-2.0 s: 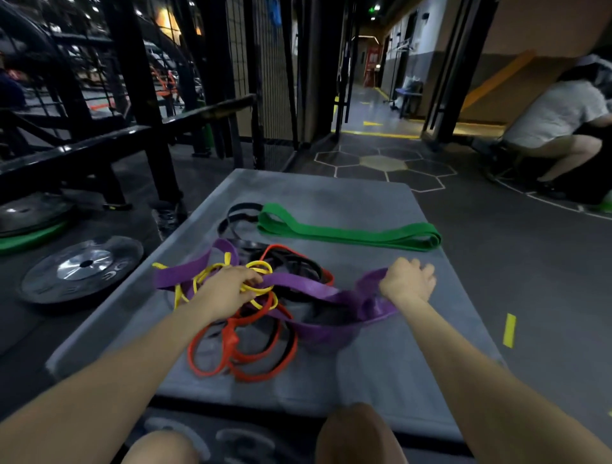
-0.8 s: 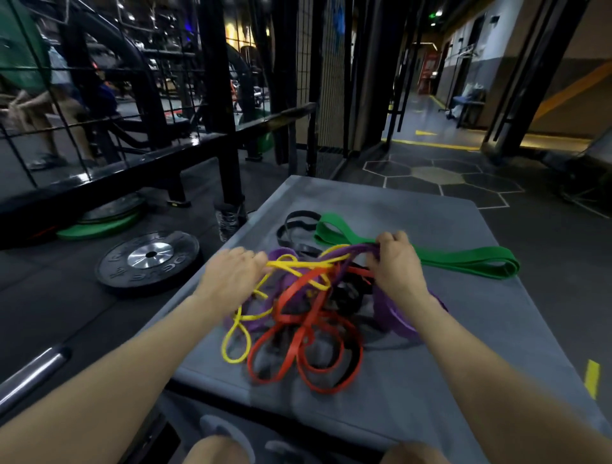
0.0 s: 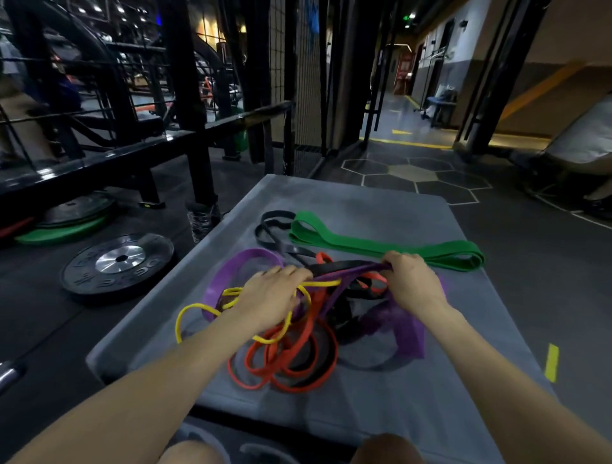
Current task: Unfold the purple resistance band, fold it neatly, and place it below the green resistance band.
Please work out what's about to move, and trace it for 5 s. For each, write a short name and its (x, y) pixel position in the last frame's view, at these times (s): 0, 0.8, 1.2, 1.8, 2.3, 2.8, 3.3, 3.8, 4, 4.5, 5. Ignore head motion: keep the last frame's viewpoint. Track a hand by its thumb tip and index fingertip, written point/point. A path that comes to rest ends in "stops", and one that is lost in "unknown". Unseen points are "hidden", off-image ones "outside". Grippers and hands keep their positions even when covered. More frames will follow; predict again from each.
purple resistance band: (359, 297) (341, 297) (339, 299) (345, 296) (334, 325) (320, 319) (342, 292) (361, 321) (368, 318) (360, 326) (350, 336)
thin yellow resistance band: (253, 308) (234, 309) (232, 302) (217, 297) (225, 303) (236, 302) (248, 301) (259, 316) (269, 317) (262, 298) (264, 296)
red resistance band: (287, 344) (294, 354) (289, 344) (252, 320) (248, 333) (254, 354) stops
black resistance band: (330, 273) (323, 272) (326, 272) (319, 274) (312, 282) (317, 282) stops
left hand: (300, 288)/(313, 265) (310, 337)/(294, 308) (276, 331)/(265, 333) (222, 284)/(221, 278) (249, 285)/(251, 283) (232, 292)/(227, 286) (248, 261)/(245, 258) (308, 230)/(304, 235) (338, 231)/(342, 233) (285, 333)/(267, 302) (262, 275)/(272, 293)
right hand: (382, 267)/(385, 266) (336, 307)/(331, 276) (343, 321)/(337, 304) (346, 256)/(355, 235) (319, 282)/(331, 274) (296, 264)/(296, 260) (377, 200)/(373, 193) (411, 279)/(405, 255) (333, 252)/(339, 214) (339, 292)/(344, 273) (294, 311)/(294, 332)

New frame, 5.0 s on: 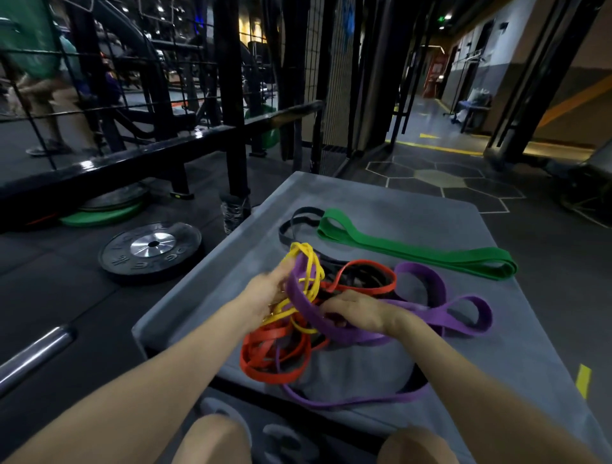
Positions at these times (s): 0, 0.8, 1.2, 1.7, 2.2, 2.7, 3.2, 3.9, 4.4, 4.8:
purple resistance band: (382, 330) (362, 326) (358, 326) (357, 321) (357, 321) (357, 321) (359, 327) (407, 347) (443, 362) (424, 356)
thin yellow resistance band: (298, 285) (339, 247) (324, 241) (334, 215) (294, 192) (266, 242) (267, 259) (267, 275) stops
left hand: (296, 265)/(305, 283) (267, 273)/(266, 285) (264, 286)/(249, 282) (323, 257)/(319, 257) (265, 173)/(263, 185) (246, 242)/(244, 240) (248, 270)/(253, 273) (315, 305)/(306, 297) (380, 266)/(382, 265) (346, 289)/(347, 292)
right hand: (326, 303)/(324, 322) (348, 168)/(348, 182) (329, 166)/(326, 181) (369, 151)/(364, 154) (337, 169)/(328, 168) (284, 241)/(289, 244) (321, 265)/(319, 265) (408, 259)/(405, 245) (411, 323)/(414, 312) (397, 352)/(386, 326)

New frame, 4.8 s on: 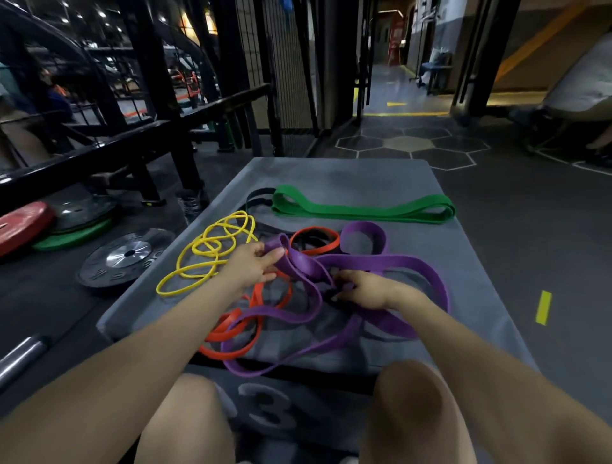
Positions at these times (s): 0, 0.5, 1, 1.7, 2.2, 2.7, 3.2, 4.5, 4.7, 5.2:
purple resistance band: (335, 287) (340, 287) (395, 288) (384, 292) (374, 293) (374, 287) (367, 282) (352, 287) (366, 278) (381, 261)
red resistance band: (249, 316) (249, 316) (249, 316) (258, 317) (273, 294) (247, 264) (231, 262) (227, 264) (229, 238) (245, 241)
left hand: (281, 250)/(281, 252) (290, 256)/(287, 257) (327, 301)/(324, 285) (250, 301)/(255, 300) (282, 340)/(260, 294) (242, 247)/(242, 248) (201, 233)/(203, 235) (232, 200)/(242, 214) (215, 154)/(227, 165) (212, 135)/(222, 144)
right hand: (336, 297)/(329, 278) (351, 290)/(347, 272) (409, 293)/(404, 263) (283, 315)/(287, 302) (301, 264)/(310, 272) (300, 245)/(304, 241) (300, 246)/(304, 242) (271, 245)/(273, 252) (295, 226)/(304, 237) (319, 230)/(333, 216)

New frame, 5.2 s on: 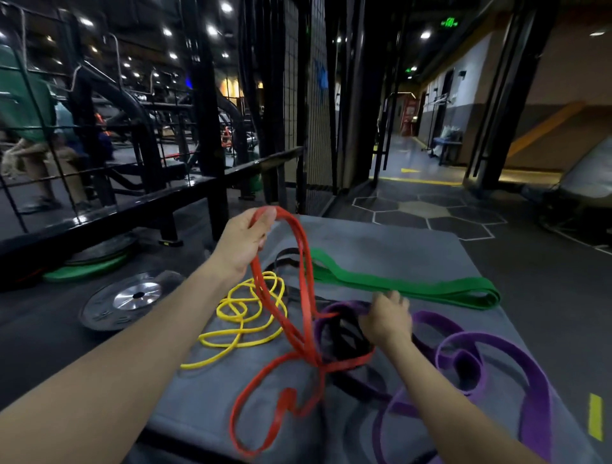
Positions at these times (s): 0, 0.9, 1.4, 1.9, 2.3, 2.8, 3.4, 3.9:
purple resistance band: (454, 373) (346, 341) (346, 341) (346, 341) (436, 386) (478, 417) (509, 380) (481, 371)
red resistance band: (292, 325) (276, 282) (248, 276) (247, 341) stops
left hand: (271, 207)/(279, 217) (232, 177)/(244, 201) (195, 188)/(209, 208) (256, 315)/(262, 302) (264, 356)/(278, 347) (314, 304)/(320, 311) (404, 293)/(403, 288) (319, 306)/(317, 297)
right hand: (362, 310)/(375, 295) (309, 219)/(308, 236) (255, 211)/(253, 224) (298, 318)/(305, 314) (331, 359)/(346, 377) (371, 400)/(373, 387) (493, 338)/(508, 344) (444, 327)/(463, 319)

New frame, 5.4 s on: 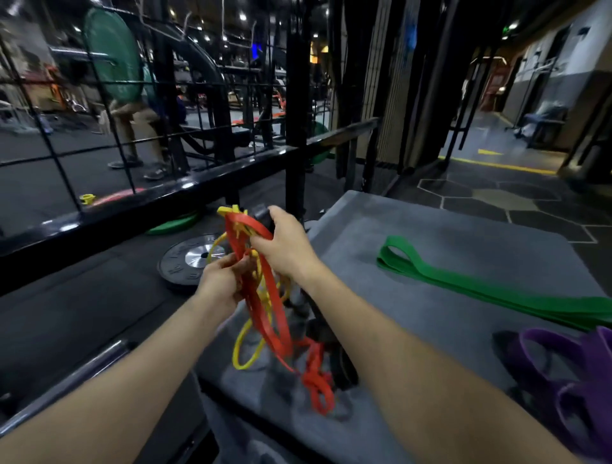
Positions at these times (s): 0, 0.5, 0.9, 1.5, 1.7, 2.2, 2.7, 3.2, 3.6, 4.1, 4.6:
purple resistance band: (564, 387) (564, 387) (564, 387) (564, 387) (564, 387) (564, 387) (564, 387) (564, 387) (600, 427) (573, 414) (526, 410)
thin yellow resistance band: (247, 282) (284, 297) (309, 299) (298, 301) (293, 294) (307, 303) (301, 314) (327, 311) stops
red resistance band: (270, 306) (308, 358) (325, 352) (306, 339) (297, 336) (296, 351) (297, 339) (328, 345) stops
black resistance band: (325, 340) (353, 347) (382, 345) (354, 328) (328, 328) (335, 345) (338, 339) (361, 350) stops
left hand: (249, 261)/(253, 255) (321, 313)/(313, 307) (343, 294)/(333, 276) (317, 326)/(343, 316) (297, 321)/(325, 308) (332, 359)/(332, 308) (359, 364)/(348, 345) (476, 381)/(468, 354) (600, 409)/(568, 403) (557, 351)/(565, 358) (531, 364)/(510, 332)
right hand: (250, 236)/(256, 233) (321, 318)/(343, 283) (368, 324)/(379, 301) (363, 340)/(366, 312) (323, 340)/(318, 320) (330, 370)/(337, 325) (397, 392)/(399, 362) (539, 406)/(527, 372) outside outside outside

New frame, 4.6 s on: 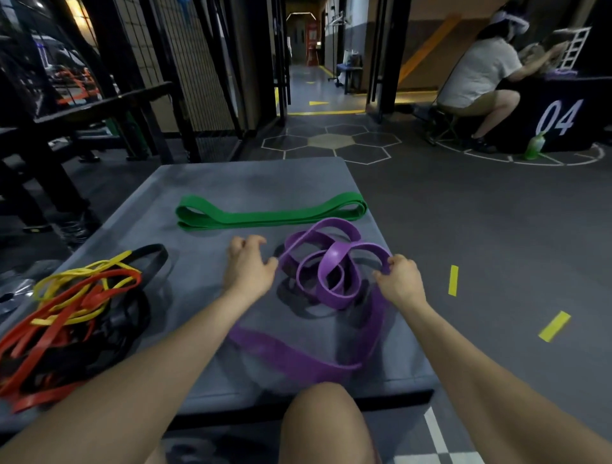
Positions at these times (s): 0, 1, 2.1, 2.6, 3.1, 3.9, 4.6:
purple resistance band: (325, 292) (312, 289) (301, 302) (295, 279) (256, 261) (238, 202) (248, 204)
left hand: (271, 258)/(258, 241) (279, 232)/(278, 234) (292, 294)/(286, 285) (230, 210)/(239, 203) (153, 45)/(166, 14) (123, 11)/outside (209, 77)/(211, 56)
right hand: (376, 274)/(387, 270) (376, 257)/(368, 233) (324, 256)/(321, 264) (314, 215)/(315, 226) (205, 55)/(160, 75) outside outside

